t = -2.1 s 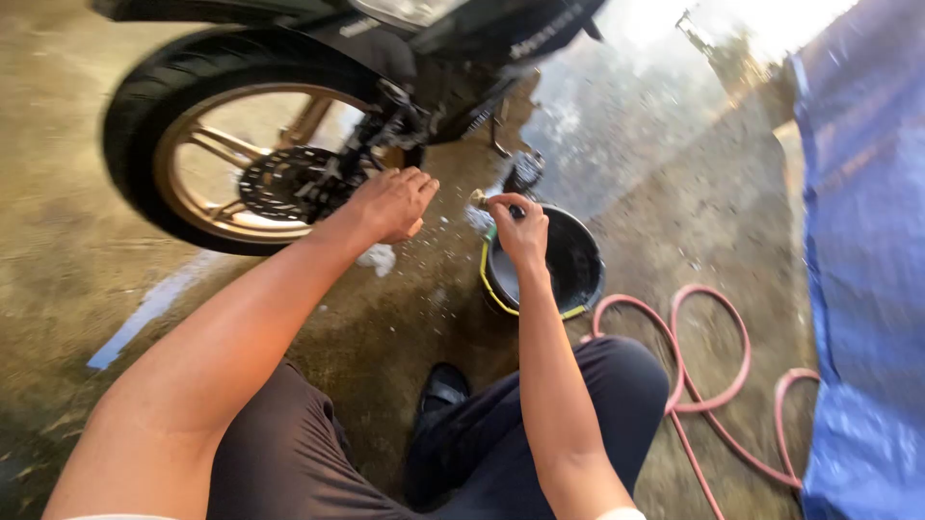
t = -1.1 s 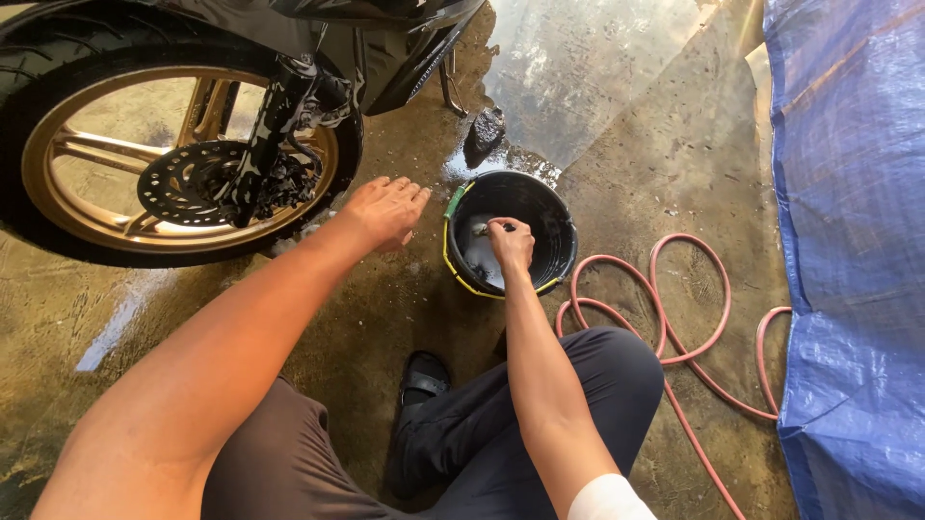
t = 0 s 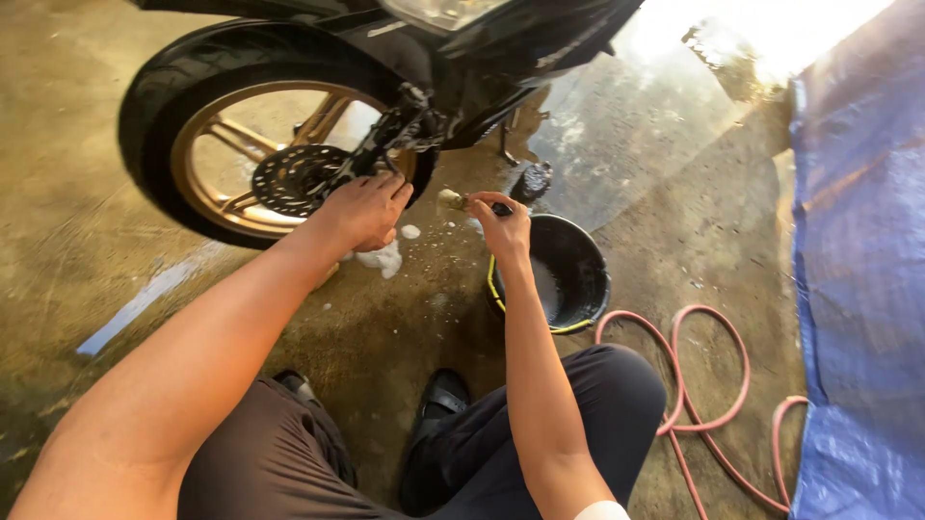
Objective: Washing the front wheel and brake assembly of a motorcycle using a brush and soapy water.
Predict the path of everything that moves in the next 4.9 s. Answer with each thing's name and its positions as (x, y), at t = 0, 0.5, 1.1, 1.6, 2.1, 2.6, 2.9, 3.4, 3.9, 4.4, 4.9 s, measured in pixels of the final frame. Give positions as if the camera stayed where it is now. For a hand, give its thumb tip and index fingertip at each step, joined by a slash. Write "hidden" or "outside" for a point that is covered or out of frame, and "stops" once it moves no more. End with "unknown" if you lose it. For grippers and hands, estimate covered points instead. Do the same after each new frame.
small paintbrush with black handle: (474, 204) (386, 196) (380, 204) (385, 198) (377, 200) (364, 207) stops
left hand: (392, 229)/(407, 183) (298, 218)/(309, 168) (294, 214)/(290, 150) (286, 204)/(294, 146) stops
right hand: (473, 207)/(468, 199) (386, 198)/(377, 193) (374, 205)/(369, 204) (388, 201)/(374, 193) (377, 204)/(362, 195) (360, 214)/(350, 204) (353, 217)/(339, 211) (358, 217)/(343, 212) (357, 218)/(344, 206) (359, 217)/(343, 209) (356, 220)/(342, 213)

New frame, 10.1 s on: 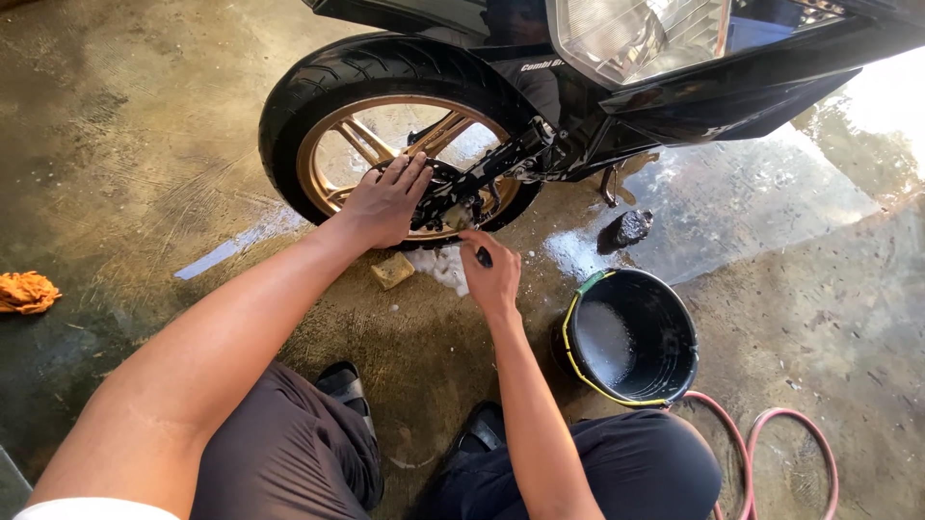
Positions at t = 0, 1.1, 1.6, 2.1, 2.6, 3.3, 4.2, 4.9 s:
small paintbrush with black handle: (470, 238) (467, 239) (467, 241) (460, 240) (465, 240) (462, 241) (488, 232) (483, 232)
left hand: (402, 211)/(427, 169) (401, 208)/(429, 170) (402, 214)/(428, 172) (399, 213)/(426, 169) (401, 217)/(429, 173) (398, 216)/(427, 173) (402, 226)/(411, 197) (396, 222)/(408, 200)
right hand: (470, 242)/(462, 232) (461, 250)/(450, 237) (462, 247)/(449, 237) (457, 247)/(446, 239) (458, 245)/(449, 237) (453, 248)/(443, 240) (484, 240)/(475, 226) (480, 239)/(469, 225)

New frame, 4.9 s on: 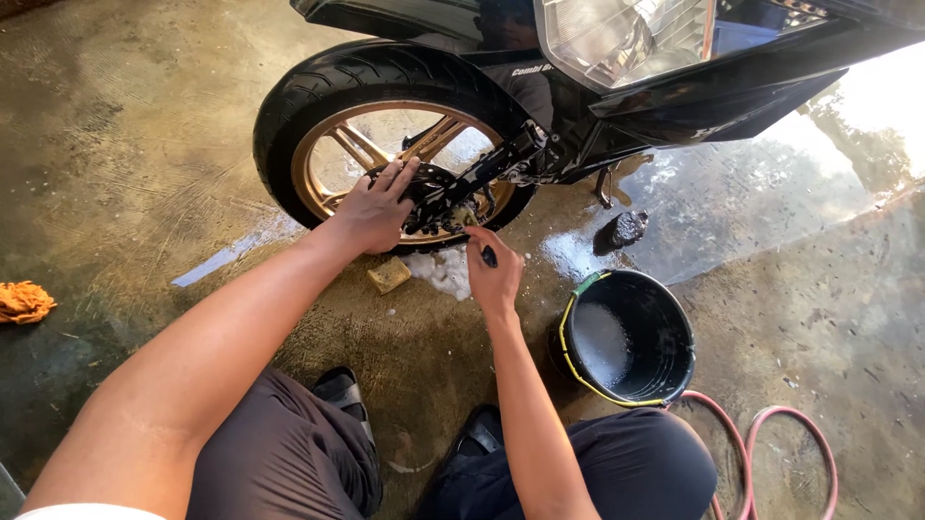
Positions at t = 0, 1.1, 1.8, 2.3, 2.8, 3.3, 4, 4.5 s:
small paintbrush with black handle: (477, 234) (477, 234) (482, 232) (482, 231) (496, 231) stops
right hand: (474, 241)/(464, 228) (475, 240)/(465, 221) (479, 239)/(472, 221) (477, 239)/(470, 220) (497, 234)/(488, 219) (493, 243)/(485, 230) (500, 229)/(492, 223) (498, 232)/(490, 227)

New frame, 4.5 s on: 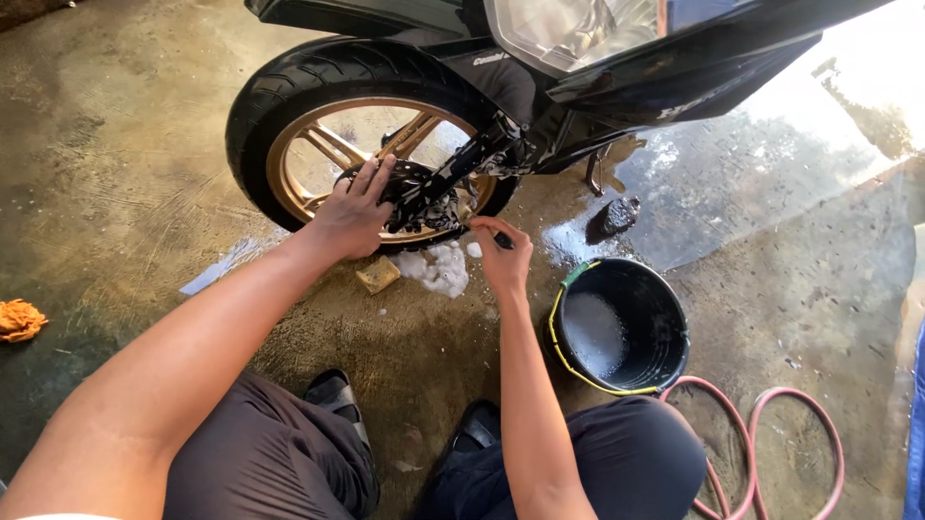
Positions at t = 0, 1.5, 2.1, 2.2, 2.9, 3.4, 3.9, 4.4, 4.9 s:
small paintbrush with black handle: (484, 227) (524, 251) (622, 308) (618, 314) (589, 349) (628, 311) (625, 297) (545, 240) (494, 246)
left hand: (371, 230)/(377, 209) (431, 261)/(454, 221) (521, 297)/(560, 263) (525, 306)/(564, 271) (516, 311)/(555, 278) (510, 302)/(547, 267) (497, 286)/(534, 251) (459, 256)/(490, 212) (402, 242)/(430, 214)
right hand: (479, 226)/(472, 222) (521, 256)/(520, 243) (615, 309)/(616, 298) (614, 316)/(612, 306) (587, 344)/(584, 339) (626, 314)/(624, 302) (622, 297)/(618, 285) (545, 243)/(542, 230) (506, 236)/(500, 236)

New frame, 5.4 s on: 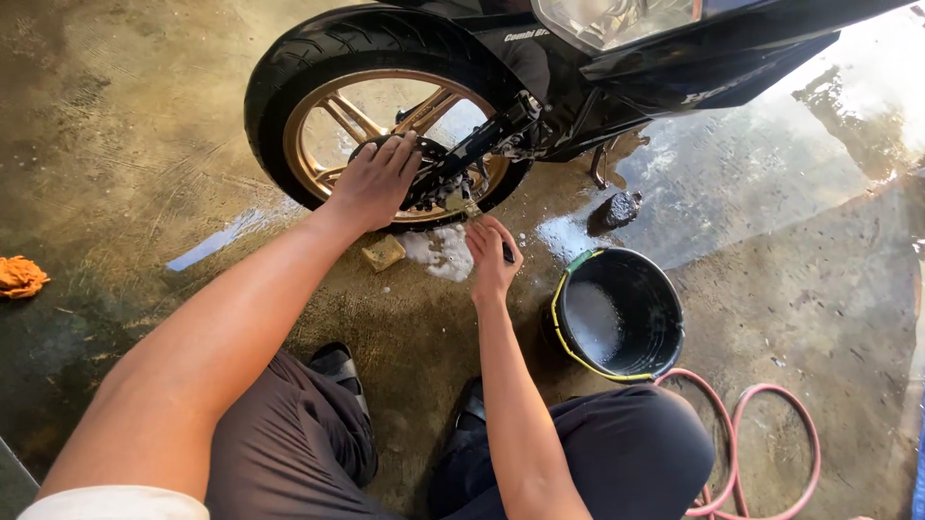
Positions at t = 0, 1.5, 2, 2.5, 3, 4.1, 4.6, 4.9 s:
small paintbrush with black handle: (484, 227) (481, 226) (476, 227) (474, 225) (483, 224) (479, 222) (476, 223) (463, 225)
right hand: (488, 223)/(486, 212) (476, 229)/(470, 220) (474, 231)/(467, 222) (471, 230)/(466, 220) (482, 226)/(473, 216) (480, 232)/(472, 217) (474, 231)/(468, 218) (460, 230)/(453, 222)

